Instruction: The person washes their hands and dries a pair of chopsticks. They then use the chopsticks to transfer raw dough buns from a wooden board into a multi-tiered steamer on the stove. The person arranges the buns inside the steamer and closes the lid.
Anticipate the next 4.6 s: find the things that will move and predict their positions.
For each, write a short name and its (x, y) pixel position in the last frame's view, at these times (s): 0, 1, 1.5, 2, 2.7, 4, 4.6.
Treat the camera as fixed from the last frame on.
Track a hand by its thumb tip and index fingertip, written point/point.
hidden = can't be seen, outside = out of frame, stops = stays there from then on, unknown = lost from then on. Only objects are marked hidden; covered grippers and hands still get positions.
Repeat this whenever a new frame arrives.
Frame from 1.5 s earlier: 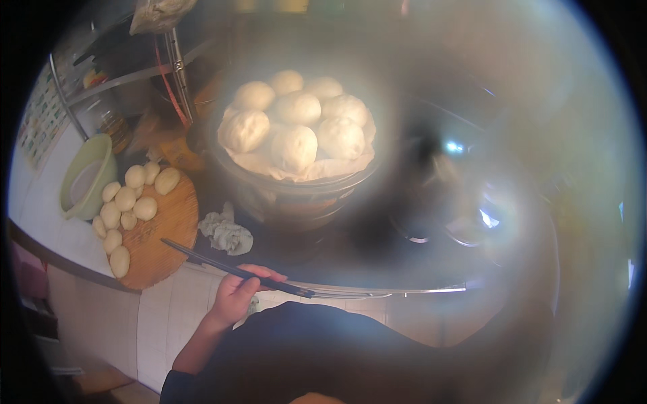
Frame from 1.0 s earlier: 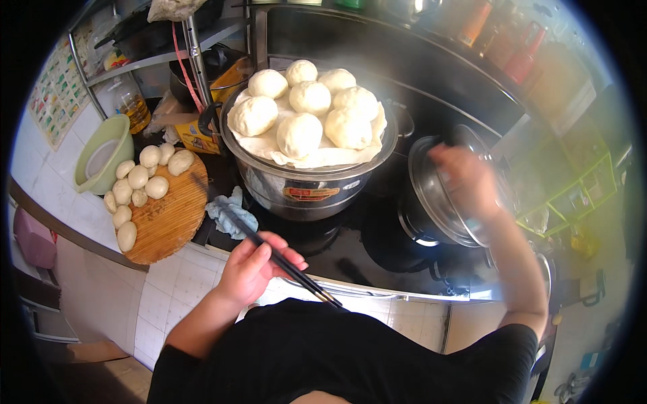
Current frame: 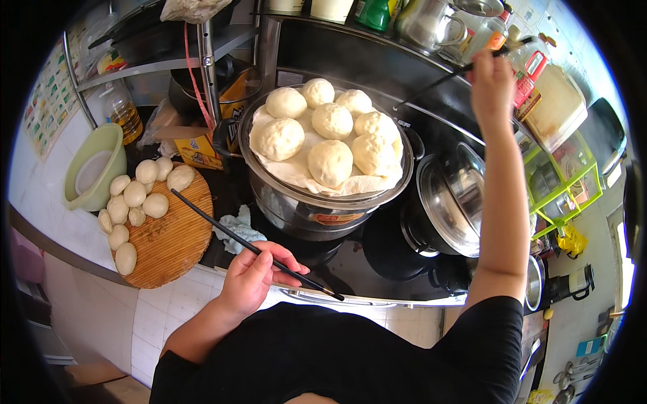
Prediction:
long black chopstick: (254, 248) (202, 231) (203, 224) (207, 227) (250, 231) hidden (213, 205)
long black chopstick: (463, 70) (305, 49) (361, 46) (422, 36) (454, 288) (324, 247) (441, 147)
left hand: (264, 252)/(286, 257) (212, 232)/(229, 234) (215, 227)/(232, 230) (219, 231)/(236, 235) (258, 236)/(279, 240) (281, 235)/(305, 227) (226, 206)/(246, 219)
right hand: (471, 54)/(466, 67) (305, 27)/(313, 39) (362, 21)/(367, 35) (460, 5)/(445, 12) (447, 251)/(445, 239) (334, 258)/(323, 247) (419, 182)/(418, 157)

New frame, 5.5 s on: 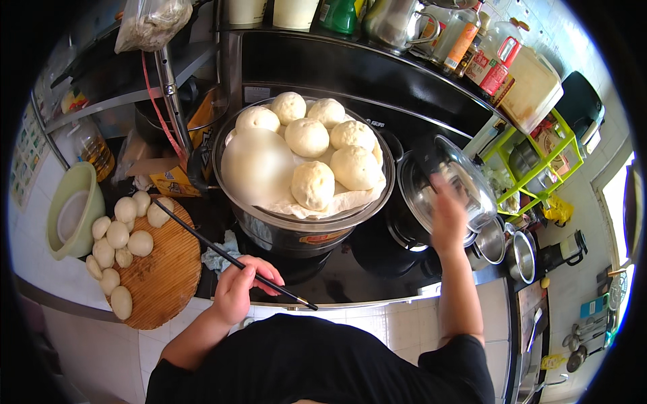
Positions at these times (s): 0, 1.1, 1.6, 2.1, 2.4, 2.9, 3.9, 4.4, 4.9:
long black chopstick: (233, 261) (221, 234) (221, 234) (244, 236) (249, 236) (261, 235) (240, 227) (220, 223) (206, 226)
long black chopstick: (435, 172) hidden (310, 193) (351, 207) (358, 217) (368, 210) (383, 129) (382, 35) (364, 39)
left hand: (249, 260)/(267, 271) (217, 244)/(235, 236) (218, 247)/(235, 241) (236, 252)/(252, 251) unknown
right hand: (427, 198)/(426, 180) (419, 247)/(427, 225) (367, 237)/(368, 232) (408, 258)/(406, 262) (384, 268)/(386, 270) (399, 263)/(394, 259) (422, 85)/(415, 95) (421, 4)/(410, 16) (369, 9)/(381, 21)

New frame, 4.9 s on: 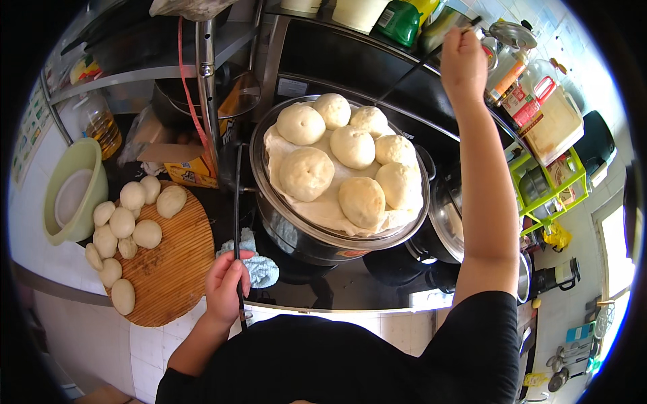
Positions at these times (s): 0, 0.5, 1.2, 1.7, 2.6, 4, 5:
long black chopstick: (238, 234) (239, 245) (257, 260) (312, 253) (333, 265) hidden hidden
long black chopstick: (427, 60) (451, 68) (292, 257) (483, 257) (424, 222) hidden hidden
left hand: (239, 262)/(252, 254) (239, 263)/(253, 258) (312, 296)/(308, 282) (302, 286)/(321, 268) (338, 292)/(346, 278) (357, 307)/(365, 303) (337, 316)/(345, 315)
right hand: (440, 32)/(445, 45) (498, 76)/(484, 75) (323, 336)/(320, 291) (480, 280)/(471, 261) (443, 257)/(436, 259) (453, 215)/(453, 219) (478, 182)/(478, 178)

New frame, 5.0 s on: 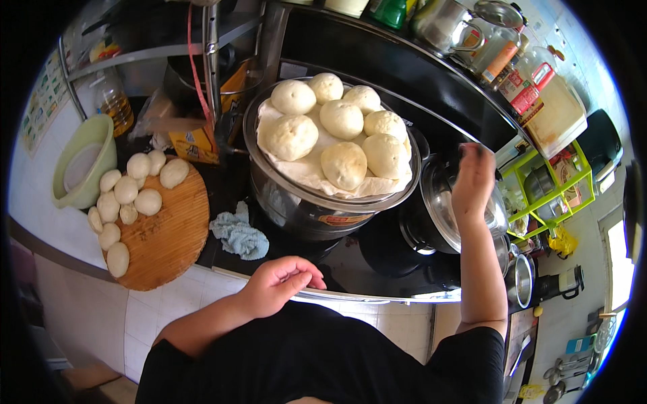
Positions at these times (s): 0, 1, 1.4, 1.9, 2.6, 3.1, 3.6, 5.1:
long black chopstick: hidden hidden hidden hidden hidden hidden (421, 179) (419, 234)
long black chopstick: hidden hidden hidden (489, 152) (443, 199) (450, 210) (424, 178) (422, 235)
right hand: (465, 152)/(466, 149) (432, 170)/(430, 165) (445, 163)/(440, 160) (442, 141)/(445, 142) (447, 219)/(449, 221) (453, 232)/(453, 229) (446, 216)/(449, 217) (424, 256)/(412, 259)

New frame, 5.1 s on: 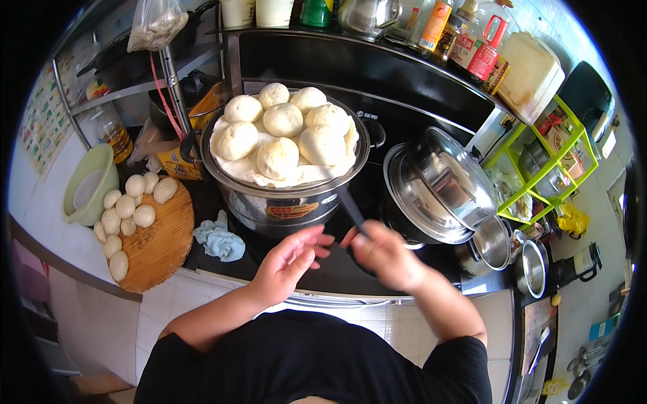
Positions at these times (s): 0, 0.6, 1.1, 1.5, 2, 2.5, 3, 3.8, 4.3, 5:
long black chopstick: (354, 214) (216, 212) (150, 156) (150, 135) (174, 119) (158, 120) (169, 107) (175, 105) (176, 106) (174, 113)
long black chopstick: (357, 214) (325, 254) (436, 142) (444, 136) (420, 128) (424, 128) (426, 120) hidden hidden (380, 135)
left hand: (311, 252)/(323, 235) (232, 228)/(246, 220) (126, 170)/(130, 165) (129, 145)/(132, 139) (164, 119)/(167, 115) (144, 120)/(147, 119) (157, 103)/(161, 98) (173, 109)/(174, 104) (173, 111)/(175, 104) (176, 116)/(170, 111)
right hand: (360, 236)/(352, 241) (331, 268)/(322, 249) (459, 177)/(456, 168) (458, 145)/(459, 140) (443, 126)/(446, 124) (455, 127)/(458, 125) (452, 120)/(456, 118) (409, 113)/(433, 112) (411, 105)/(434, 99) (394, 130)/(415, 120)

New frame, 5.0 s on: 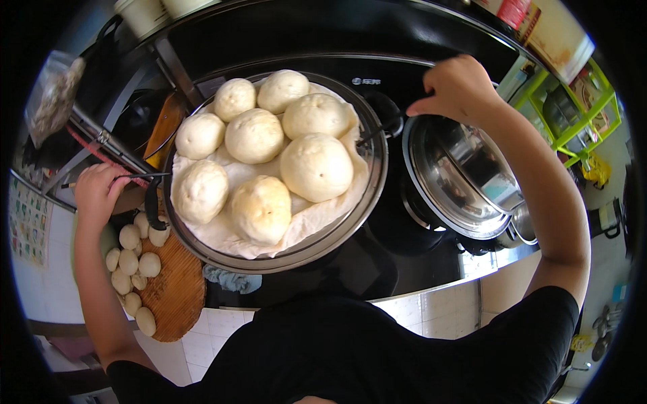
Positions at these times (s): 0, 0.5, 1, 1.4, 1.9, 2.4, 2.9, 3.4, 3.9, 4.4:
long black chopstick: (121, 178) (127, 166) (122, 163) (111, 159) (113, 115) (563, 197) (592, 270) (572, 254) (594, 265) (513, 323)
long black chopstick: (396, 121) (415, 118) (441, 130) (464, 136) (547, 202) (595, 343) (571, 383) (565, 344) (602, 296) (563, 316)
round steel steamer tray with cloth and buns: (268, 165) (269, 164) (265, 162) (262, 167) (349, 191) (558, 312) (573, 335) (564, 299) (566, 294) (566, 294)
left hand: (125, 180)/(116, 178) (124, 170)/(118, 168) (122, 166)/(115, 162) (112, 160)/(106, 158) (115, 116)/(106, 113) (568, 197)/(566, 174) (592, 277)/(592, 269) (572, 257)/(571, 256) (590, 266)/(587, 263) (515, 334)/(515, 329)
right hand: (415, 113)/(441, 94) (433, 117)/(461, 106) (442, 137)/(477, 133) (461, 143)/(495, 142) (554, 220)/(572, 224) unknown

